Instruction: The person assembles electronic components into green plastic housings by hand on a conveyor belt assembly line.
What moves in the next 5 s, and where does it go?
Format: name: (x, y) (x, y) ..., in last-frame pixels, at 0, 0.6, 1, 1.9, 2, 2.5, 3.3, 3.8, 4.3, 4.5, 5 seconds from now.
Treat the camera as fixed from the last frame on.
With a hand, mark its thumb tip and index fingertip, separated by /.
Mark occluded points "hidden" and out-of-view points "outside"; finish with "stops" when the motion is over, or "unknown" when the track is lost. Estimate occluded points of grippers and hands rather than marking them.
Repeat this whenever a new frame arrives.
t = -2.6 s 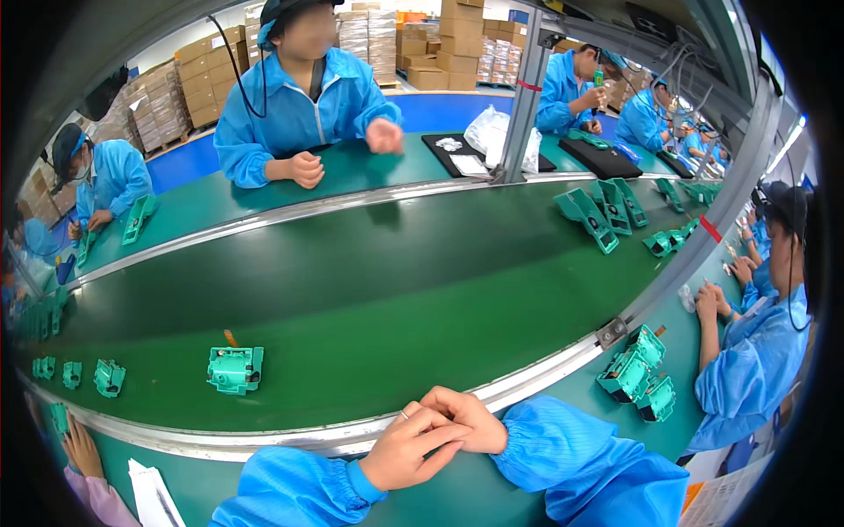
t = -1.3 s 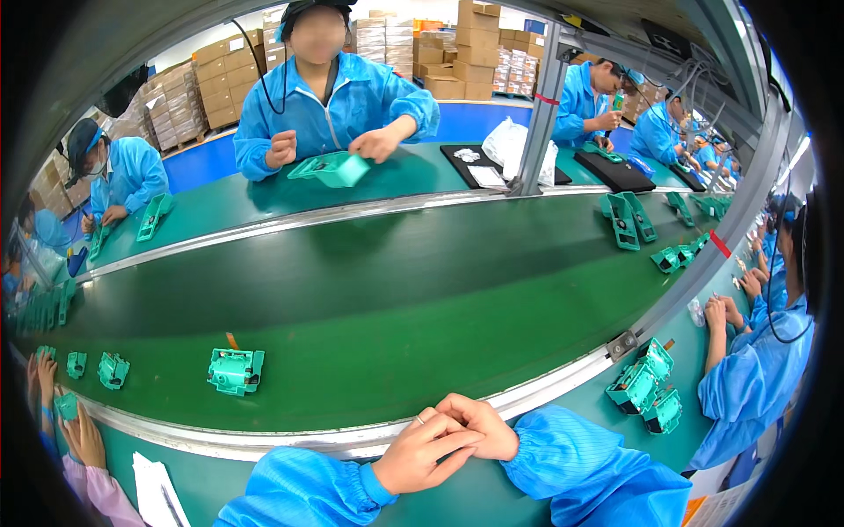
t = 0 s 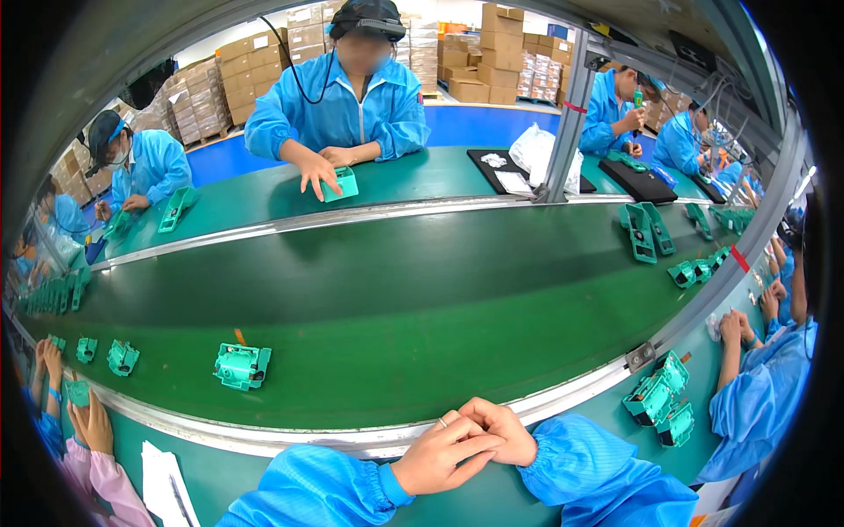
green plastic housing with orange ribbon cable: (682, 274) (682, 274) (682, 274) (682, 274) (682, 274) (682, 274) (682, 274) (682, 274) (682, 274) (682, 274) (654, 271)
left hand: (489, 454)/(503, 442) (489, 458)/(504, 444) (490, 457)/(505, 444) (496, 463)/(510, 450) (497, 464)/(511, 451) (499, 467)/(512, 454) (484, 463)/(497, 452) (470, 438)/(478, 419) (464, 424)/(470, 399) stops
right hand: (457, 441)/(458, 423) (459, 445)/(460, 428) (460, 445)/(461, 428) (465, 450)/(466, 432) (465, 451)/(467, 433) (467, 452)/(467, 437) (457, 448)/(457, 435) (462, 400)/(458, 390) (632, 279)/(645, 263) (630, 289)/(645, 273) (633, 279)/(645, 264)

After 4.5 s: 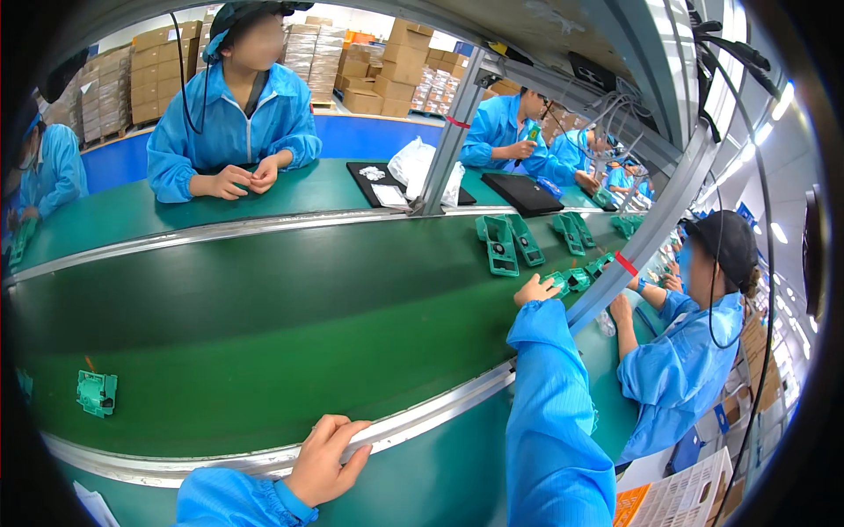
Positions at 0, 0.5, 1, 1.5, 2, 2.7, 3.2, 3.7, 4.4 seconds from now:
green plastic housing with orange ribbon cable: (555, 283) (546, 276) (535, 277) (537, 280) (449, 285) (318, 402) (320, 399) (328, 382) (315, 377)
left hand: (368, 450)/(367, 427) (365, 445)/(365, 421) (362, 444)/(363, 423) (360, 441)/(362, 423) (354, 432)/(354, 413) (266, 374)/(311, 352) (272, 377)/(313, 356) (310, 406)/(302, 356) (312, 406)/(295, 354)
right hand: (524, 293)/(539, 276) (527, 284)/(538, 269) (528, 284)/(528, 286) (525, 288)/(530, 285) (476, 266)/(473, 265) (340, 435)/(346, 360) (344, 440)/(351, 366) (353, 419)/(367, 347) (364, 393)/(358, 348)

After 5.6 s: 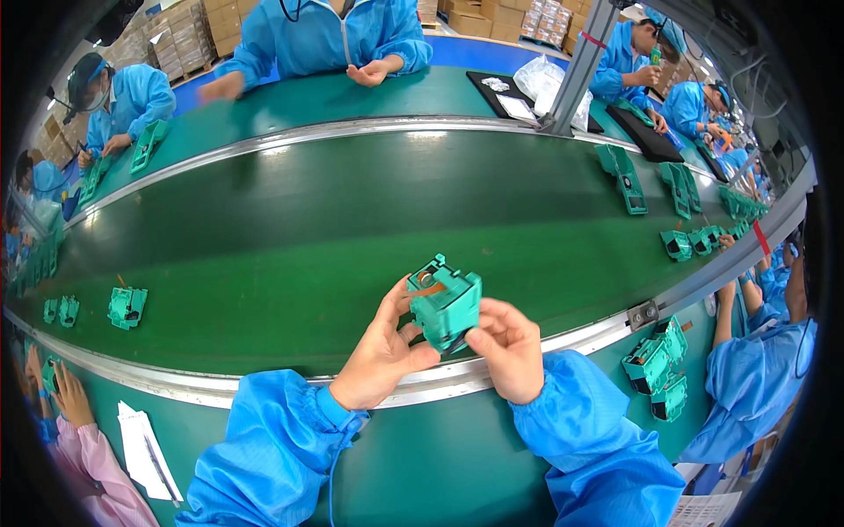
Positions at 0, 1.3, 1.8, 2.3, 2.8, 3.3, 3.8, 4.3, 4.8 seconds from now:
green plastic housing with orange ribbon cable: (444, 304) (420, 299) (319, 294) stops
left hand: (438, 352)/(416, 275) (422, 332)/(398, 285) (430, 349)/(425, 326) (448, 368)/(453, 350) (438, 359)/(442, 337) (465, 394)/(469, 384) (471, 409)/(480, 393) stops
right hand: (468, 337)/(467, 298) (441, 361)/(456, 301) (455, 347)/(461, 308) (473, 339)/(472, 317) (511, 301)/(508, 293) (506, 311)/(506, 302) (507, 383)/(514, 370) (500, 387)/(504, 376) (511, 378)/(516, 372)

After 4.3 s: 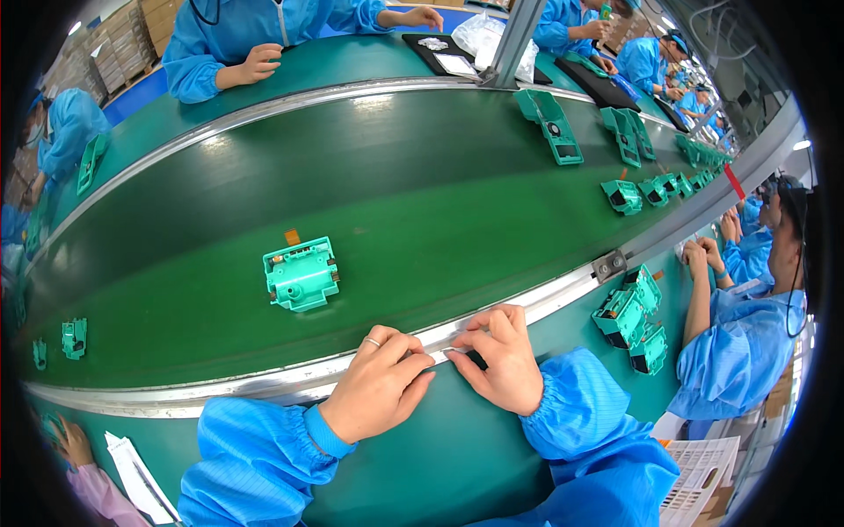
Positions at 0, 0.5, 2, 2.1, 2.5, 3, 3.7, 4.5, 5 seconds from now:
green plastic housing with orange ribbon cable: (621, 196) (621, 196) (621, 196) (621, 196) (621, 196) (621, 196) (535, 219) (386, 258) (382, 277)
right hand: (458, 354)/(461, 343) (470, 344)/(473, 337) (493, 329)/(482, 317) (482, 341)/(476, 330) (472, 342)/(474, 338) (475, 326)/(479, 317) (574, 191)/(609, 160) (416, 264)/(437, 211) (428, 324)/(447, 217)

